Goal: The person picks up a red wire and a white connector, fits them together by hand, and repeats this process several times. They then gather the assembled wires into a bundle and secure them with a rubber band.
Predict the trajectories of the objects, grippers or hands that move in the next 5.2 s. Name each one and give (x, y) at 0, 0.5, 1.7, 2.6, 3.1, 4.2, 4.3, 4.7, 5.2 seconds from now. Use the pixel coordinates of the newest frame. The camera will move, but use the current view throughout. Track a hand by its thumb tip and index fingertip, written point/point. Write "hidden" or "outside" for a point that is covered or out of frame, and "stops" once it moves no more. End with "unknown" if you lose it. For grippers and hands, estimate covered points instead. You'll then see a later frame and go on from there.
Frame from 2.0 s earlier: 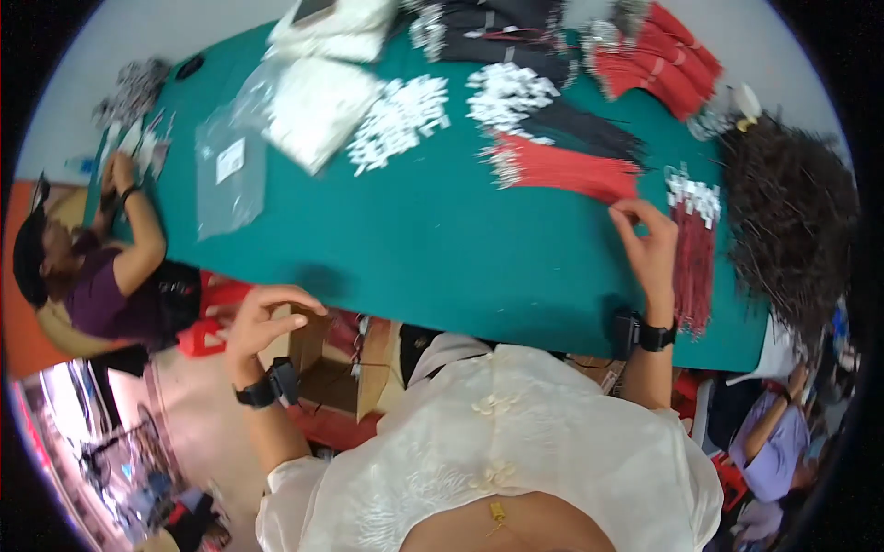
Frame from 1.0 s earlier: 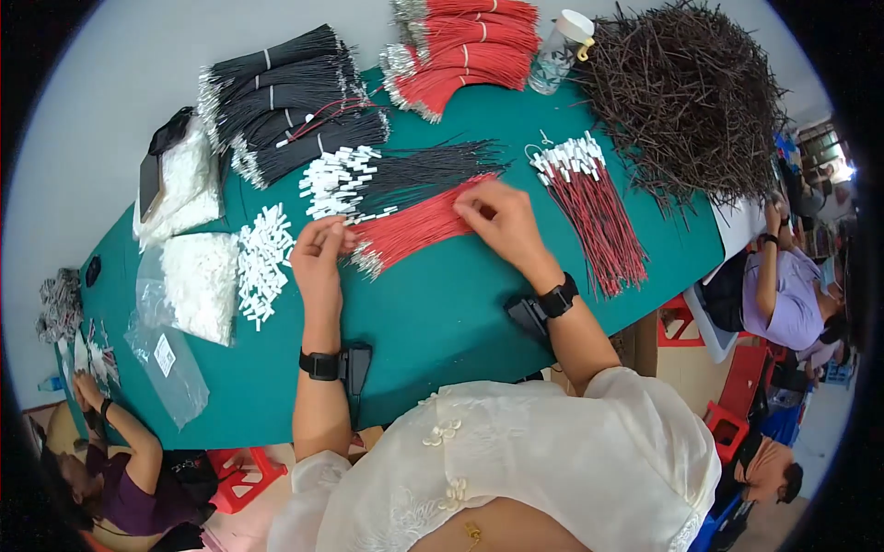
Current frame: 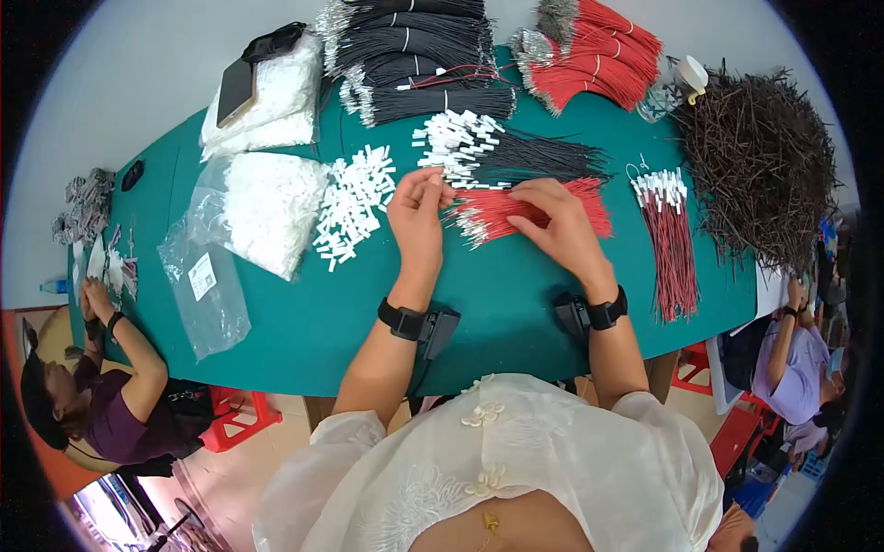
left hand: (439, 177)/(445, 170) (446, 175)/(451, 169) (451, 175)/(454, 164) (453, 178)/(455, 167) (444, 175)/(449, 171) (465, 187)/(464, 175) stops
right hand: (521, 217)/(522, 194) (525, 219)/(528, 191) (516, 155)/(515, 147) (503, 180)/(502, 173) (493, 201)/(495, 193) (497, 187)/(497, 178) stops

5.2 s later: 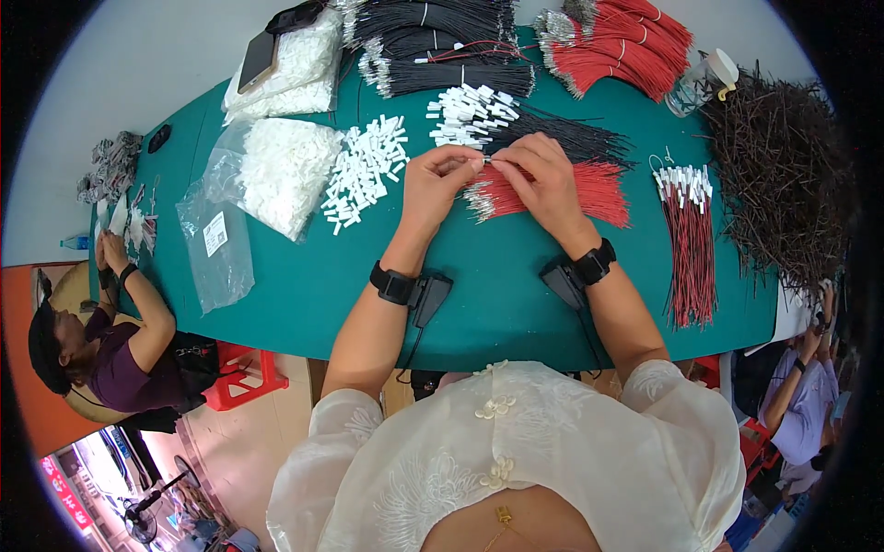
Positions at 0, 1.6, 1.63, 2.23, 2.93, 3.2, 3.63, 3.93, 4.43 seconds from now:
red and black wire pair with white connector: (503, 160) (503, 160) (503, 160) (506, 163) (508, 165) (509, 166) (511, 163) (533, 183) (535, 287)
left hand: (478, 164)/(478, 155) (476, 162)/(476, 152) (476, 162)/(476, 151) (479, 165)/(478, 154) (480, 171)/(480, 162) (480, 173)/(481, 162) (481, 167)/(483, 158) (457, 149)/(459, 145) (468, 164)/(467, 151)
right hand: (502, 165)/(503, 157) (509, 159)/(512, 153) (510, 159)/(512, 153) (507, 161)/(510, 153) (503, 167)/(505, 161) (501, 168)/(503, 163) (503, 162)/(502, 156) (521, 184)/(520, 180) (501, 189)/(503, 181)

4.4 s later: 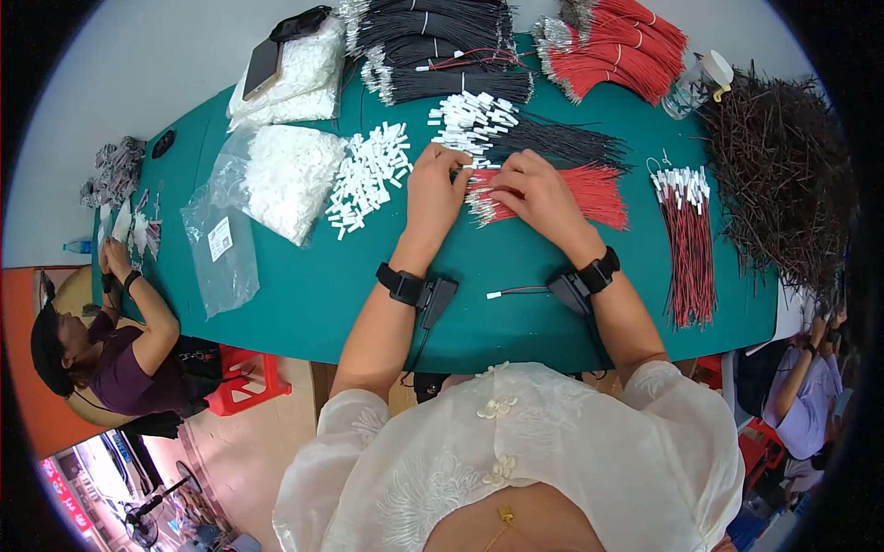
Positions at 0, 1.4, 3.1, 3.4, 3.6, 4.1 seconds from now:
red and black wire pair with white connector: (497, 168) (516, 173) stops
left hand: (469, 171)/(468, 158) (476, 163)/(484, 163) (483, 173)/(487, 171) stops
right hand: (501, 195)/(504, 186) (512, 173)/(512, 166) (510, 179)/(513, 172) unknown

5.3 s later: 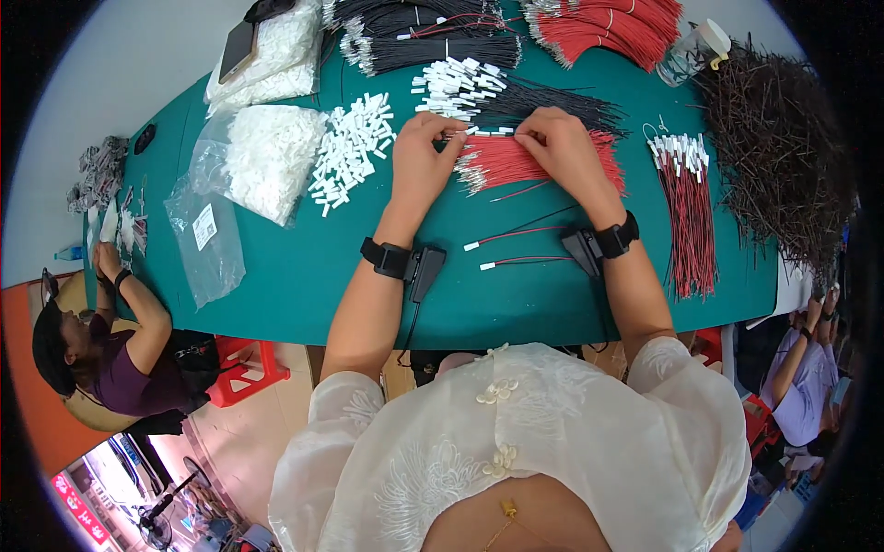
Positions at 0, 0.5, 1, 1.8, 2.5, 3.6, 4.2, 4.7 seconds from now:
right hand: (522, 137)/(527, 134) (520, 132)/(523, 129) (513, 126)/(515, 123) (492, 162)/(491, 151) (497, 143)/(498, 134) (509, 134)/(508, 125) stops

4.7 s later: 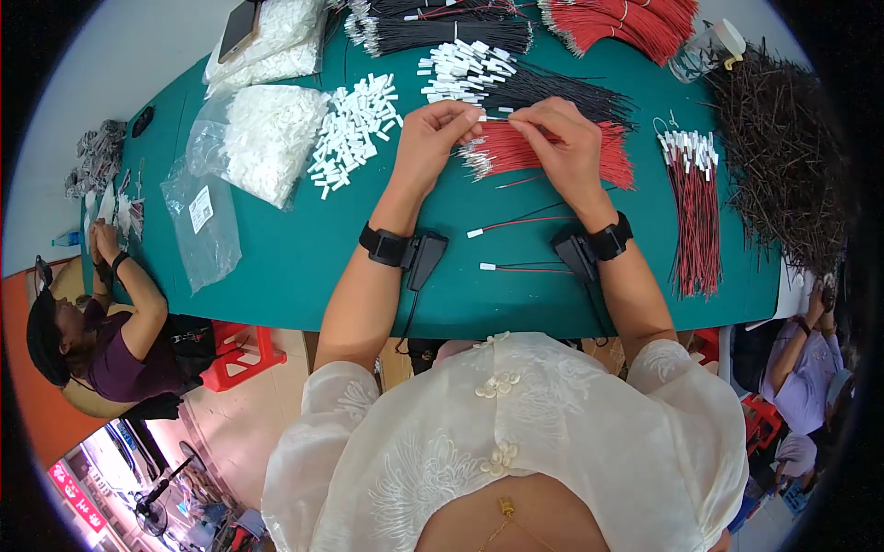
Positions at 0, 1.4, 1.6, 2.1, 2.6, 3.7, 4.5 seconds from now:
red and black wire pair with white connector: (514, 120) (516, 130) (524, 118) (543, 207) stops
right hand: (521, 124)/(519, 114) (510, 132)/(509, 124) (522, 120)/(522, 110) (531, 151)/(531, 139) (493, 115)/(496, 109) (504, 119)/(505, 110) (511, 117)/(513, 108)

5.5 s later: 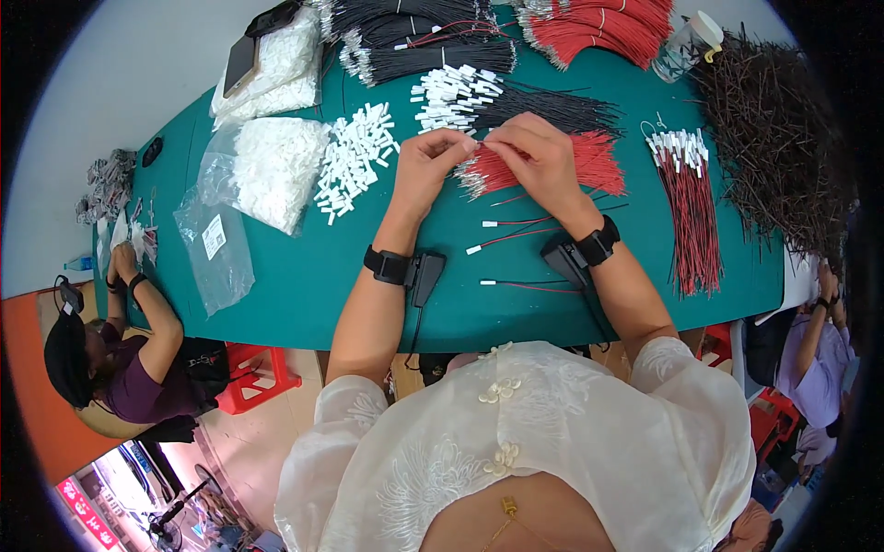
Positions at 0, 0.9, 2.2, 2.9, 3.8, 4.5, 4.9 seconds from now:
red and black wire pair with white connector: (506, 145) (505, 150) (533, 194) stops
black wire with white connector: hidden hidden (533, 127) (507, 145) (514, 141) (511, 135) (495, 137)
left hand: (468, 141)/(474, 144) (473, 149)/(474, 147) (458, 136)/(459, 132) (470, 148)/(470, 143) (464, 141)/(466, 139) (452, 134)/(457, 132) (452, 136)/(459, 137)
right hand: (497, 144)/(496, 135) (492, 149)/(491, 140) (519, 131)/(521, 126) (503, 145)/(507, 141) unknown

